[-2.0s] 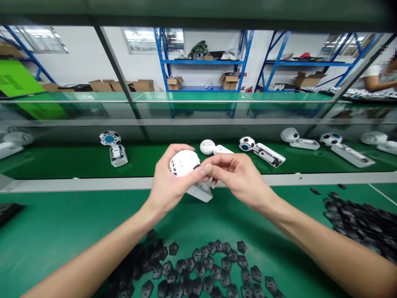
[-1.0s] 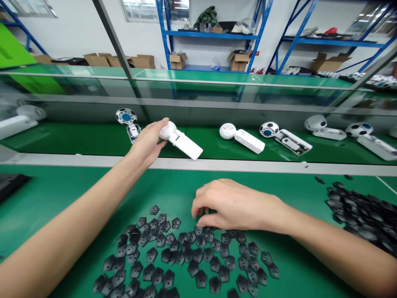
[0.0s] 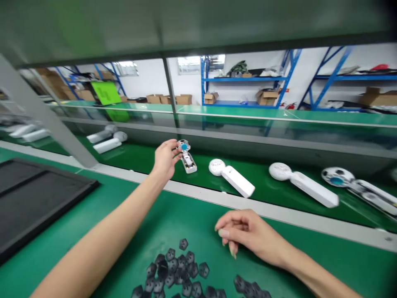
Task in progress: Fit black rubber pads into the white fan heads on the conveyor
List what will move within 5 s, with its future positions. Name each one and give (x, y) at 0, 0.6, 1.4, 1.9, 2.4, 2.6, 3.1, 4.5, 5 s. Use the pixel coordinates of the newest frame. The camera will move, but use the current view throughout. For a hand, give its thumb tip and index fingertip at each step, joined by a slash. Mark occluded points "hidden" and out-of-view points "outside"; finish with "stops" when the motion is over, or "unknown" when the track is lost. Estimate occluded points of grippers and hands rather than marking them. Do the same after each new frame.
white handheld fan: (112, 142) (112, 142) (145, 139) (238, 187) (262, 195) (259, 197) (249, 198) (244, 164) (244, 164)
white handheld fan: (99, 135) (99, 135) (99, 135) (99, 135) (99, 135) (99, 135) (99, 135) (99, 135) (156, 139)
black pentagonal rubber pad: hidden hidden hidden (246, 193) (251, 185) (248, 190) (241, 189) hidden hidden
black pentagonal rubber pad: hidden hidden hidden hidden hidden hidden hidden (240, 280) (246, 265)
left hand: (178, 144)/(176, 141) (164, 143)/(164, 145) (153, 134)/(141, 132) (224, 154)/(222, 168) (244, 176)/(240, 167) (244, 177)/(242, 171) (252, 193)/(236, 173) (205, 158)/(202, 156) (162, 137)/(147, 134)
right hand: (215, 233)/(215, 234) (207, 233)/(213, 247) (228, 230)/(220, 237) (242, 200)/(245, 196) (247, 189)/(249, 189) (244, 190)/(249, 193) (240, 194)/(244, 196) (252, 281)/(256, 293) unknown

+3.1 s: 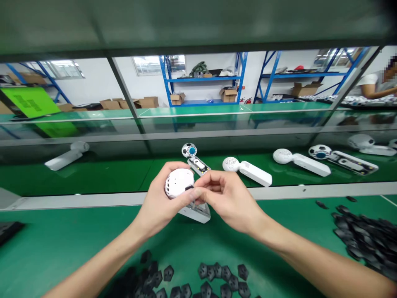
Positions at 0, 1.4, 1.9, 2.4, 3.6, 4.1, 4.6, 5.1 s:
white handheld fan: (188, 195) (261, 161) stops
white handheld fan: (67, 156) (67, 156) (101, 154) hidden (190, 192) (190, 198) (189, 195) (181, 194)
black pentagonal rubber pad: hidden (204, 272) (210, 256) (214, 242) (210, 179) (199, 187) (196, 188) hidden
left hand: (200, 188)/(188, 173) (166, 164)/(164, 162) (115, 150)/(92, 150) unknown
right hand: (184, 193)/(192, 194) (214, 269)/(217, 278) unknown

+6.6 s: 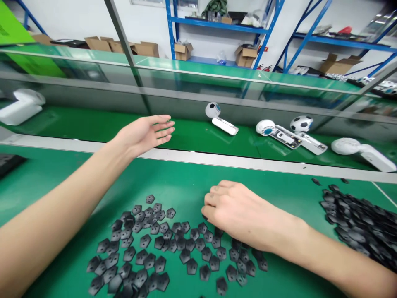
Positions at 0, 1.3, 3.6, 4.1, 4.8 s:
white handheld fan: (22, 108) hidden (128, 96) (203, 146) (196, 155)
black pentagonal rubber pad: hidden hidden (221, 186) (223, 143) (205, 149)
left hand: (168, 120)/(168, 118) (165, 118)/(162, 118) (117, 78)/(127, 91) (198, 127)/(202, 139) (214, 151)/(203, 134)
right hand: (215, 213)/(220, 225) (203, 202)/(202, 204) (225, 187)/(225, 190) (222, 134)/(222, 148) (214, 150)/(206, 158)

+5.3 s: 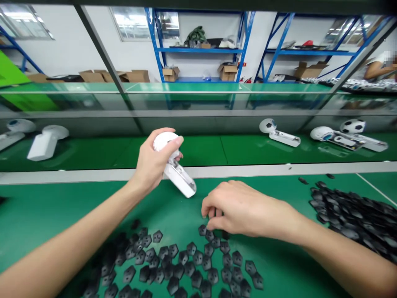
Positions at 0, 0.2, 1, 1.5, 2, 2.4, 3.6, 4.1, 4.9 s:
white handheld fan: (174, 163) (192, 155) (252, 145) stops
white handheld fan: (47, 142) (47, 142) (88, 140) (131, 137) (196, 156) (193, 160) (177, 158) (196, 147) (196, 147)
white handheld fan: (15, 134) (15, 134) (15, 134) (15, 134) (15, 134) (15, 134) (15, 134) (15, 134) (116, 128)
black pentagonal rubber pad: (203, 230) (202, 230) (193, 196) (186, 171) (197, 158) (189, 164) hidden hidden hidden
black pentagonal rubber pad: hidden hidden hidden hidden hidden hidden (211, 234) (206, 223) (206, 186)
left hand: (185, 139)/(174, 131) (186, 138)/(186, 137) unknown
right hand: (209, 226)/(210, 226) (208, 229)/(211, 226) (188, 231)/(190, 234) (180, 174)/(182, 165) (191, 164)/(200, 161) (183, 168)/(193, 169) (217, 217)/(219, 226) (213, 223)/(218, 229) (192, 182)/(192, 187)

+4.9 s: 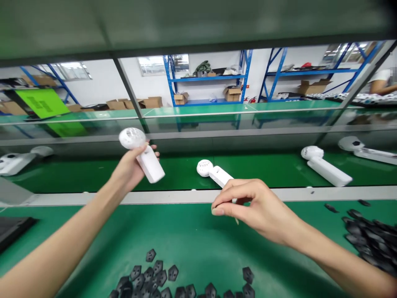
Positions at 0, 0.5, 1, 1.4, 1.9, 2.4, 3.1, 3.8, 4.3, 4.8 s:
white handheld fan: (215, 174) (215, 174) (215, 174) (215, 174) (215, 174) (249, 185) (242, 173) stops
white handheld fan: (142, 155) (212, 197) hidden hidden (219, 221) (188, 180) (198, 180) stops
white handheld fan: (26, 160) (26, 160) (26, 160) (26, 160) (26, 160) (26, 160) (26, 160) (26, 160) (81, 161) (125, 161)
black pentagonal rubber pad: (226, 215) (226, 182) (210, 202) (213, 217) (207, 202) hidden hidden hidden hidden hidden
left hand: (149, 144)/(150, 144) (200, 172)/(197, 168) (197, 176)/(206, 189) (206, 182)/(213, 201) (197, 171)/(205, 186) (176, 163)/(177, 161) (194, 184)/(199, 187) (104, 161)/(99, 163) unknown
right hand: (212, 210)/(211, 215) (220, 186)/(223, 187) (203, 208)/(213, 205) (202, 235)/(221, 208) (205, 206)/(220, 204) (264, 224)/(275, 229) (222, 232)/(215, 231) (222, 247)/(224, 257) (224, 244)/(225, 250) (221, 291)/(218, 284)

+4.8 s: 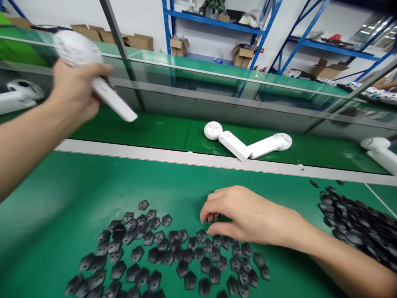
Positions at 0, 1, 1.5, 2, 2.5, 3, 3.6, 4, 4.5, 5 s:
white handheld fan: (94, 74) (192, 149) (193, 154) (199, 162) (209, 169) (208, 168) (204, 168) (196, 166) (188, 154) (212, 145)
black pentagonal rubber pad: hidden hidden hidden (242, 146) (219, 162) (224, 154) (217, 161) hidden hidden hidden
left hand: (112, 69)/(96, 57) (202, 123)/(191, 124) (205, 130)/(194, 122) (205, 132)/(198, 124) (211, 136)/(206, 137) (214, 138)/(204, 137) (233, 165)/(208, 139) (215, 148)/(202, 137) (204, 126)/(190, 117) (178, 117)/(178, 115)
right hand: (208, 235)/(206, 231) (237, 176)/(239, 177) (248, 169)/(251, 175) (243, 143)/(235, 149) (214, 165)/(219, 162) (231, 146)/(224, 156) (232, 157)/(221, 169) (235, 145)/(219, 153) (242, 221)/(254, 224) (235, 221)/(246, 228)

